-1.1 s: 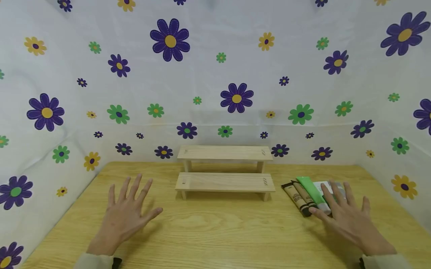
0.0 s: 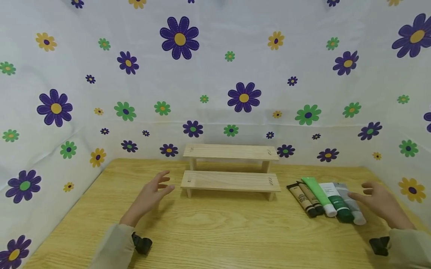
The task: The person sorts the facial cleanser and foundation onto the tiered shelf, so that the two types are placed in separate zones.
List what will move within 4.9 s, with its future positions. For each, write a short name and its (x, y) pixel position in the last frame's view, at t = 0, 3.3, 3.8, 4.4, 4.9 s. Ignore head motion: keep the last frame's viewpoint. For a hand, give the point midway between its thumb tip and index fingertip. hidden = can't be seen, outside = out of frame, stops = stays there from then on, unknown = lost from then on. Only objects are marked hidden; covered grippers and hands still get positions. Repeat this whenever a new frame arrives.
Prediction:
gray tube with white cap: (350, 204) (350, 204) (350, 203) (353, 195) (343, 183)
left hand: (175, 176) (188, 174) stops

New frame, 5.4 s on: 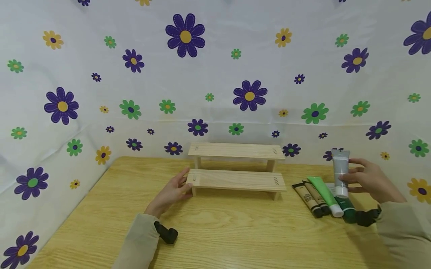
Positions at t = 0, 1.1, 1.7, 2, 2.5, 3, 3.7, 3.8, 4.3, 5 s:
gray tube with white cap: (341, 173) (318, 156) (304, 150) (298, 149) (289, 147) (282, 142) (271, 138) (270, 137) (263, 137) (255, 136)
right hand: (343, 168) (319, 154) (305, 148) (299, 146) (291, 144) (283, 140) (274, 137) (272, 137) (266, 137) (257, 136)

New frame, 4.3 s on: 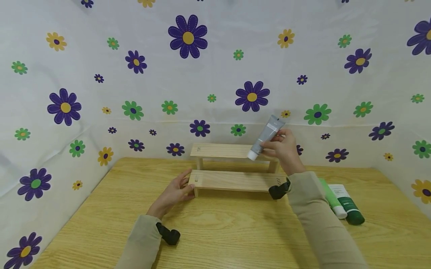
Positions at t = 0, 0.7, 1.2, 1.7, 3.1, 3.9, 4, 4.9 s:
gray tube with white cap: (265, 137) (258, 137) (252, 136) (243, 135) (217, 132) stops
right hand: (268, 138) (259, 136) (252, 135) (242, 135) (220, 134) (230, 135) (232, 135) (253, 136)

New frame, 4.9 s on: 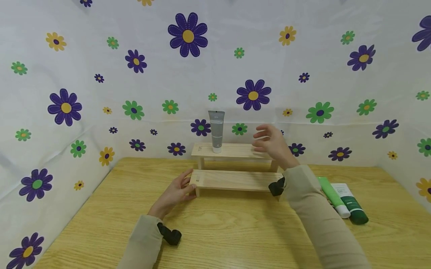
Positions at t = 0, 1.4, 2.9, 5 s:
right hand: (255, 136) (284, 141) (315, 157) (347, 194)

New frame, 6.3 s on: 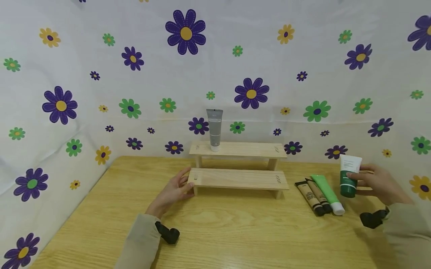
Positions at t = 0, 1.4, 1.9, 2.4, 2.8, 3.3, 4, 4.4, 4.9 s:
white and dark green tube: (349, 176) (319, 143) (313, 139) (306, 136) (300, 134) (291, 133) (276, 130) (267, 131) (260, 131)
right hand: (349, 171) (318, 139) (312, 135) (306, 133) (300, 131) (293, 129) (278, 127) (271, 128) (264, 128)

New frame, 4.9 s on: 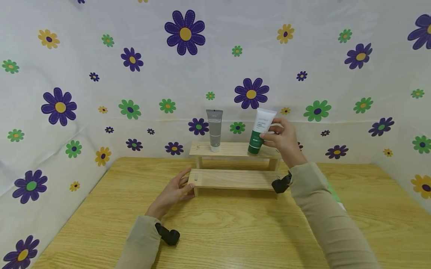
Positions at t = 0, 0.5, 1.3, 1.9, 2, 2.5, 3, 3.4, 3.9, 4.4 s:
white and dark green tube: (260, 131) (253, 132) (244, 132) stops
right hand: (264, 128) (257, 129) (248, 130) (259, 131) (263, 131) (279, 135) (291, 142) (301, 147) (312, 154) (320, 163)

